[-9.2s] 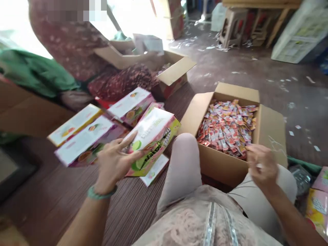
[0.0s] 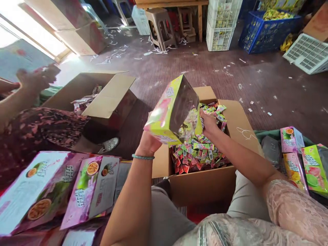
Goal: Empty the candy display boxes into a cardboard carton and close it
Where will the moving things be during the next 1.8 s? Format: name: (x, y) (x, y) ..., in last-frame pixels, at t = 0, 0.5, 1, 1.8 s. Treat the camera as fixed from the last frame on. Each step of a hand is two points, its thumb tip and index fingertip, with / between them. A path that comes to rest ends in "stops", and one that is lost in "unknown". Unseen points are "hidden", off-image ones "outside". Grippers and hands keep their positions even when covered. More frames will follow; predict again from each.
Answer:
green and pink guava candy box: (173, 111) (168, 115) (170, 115) (142, 121)
left hand: (156, 113)/(165, 116) (159, 122)/(159, 112) (158, 125)/(154, 113) (140, 123)/(137, 123)
right hand: (198, 104)/(199, 113) (177, 126)/(178, 128) (176, 135)/(177, 134) (180, 124)/(183, 116)

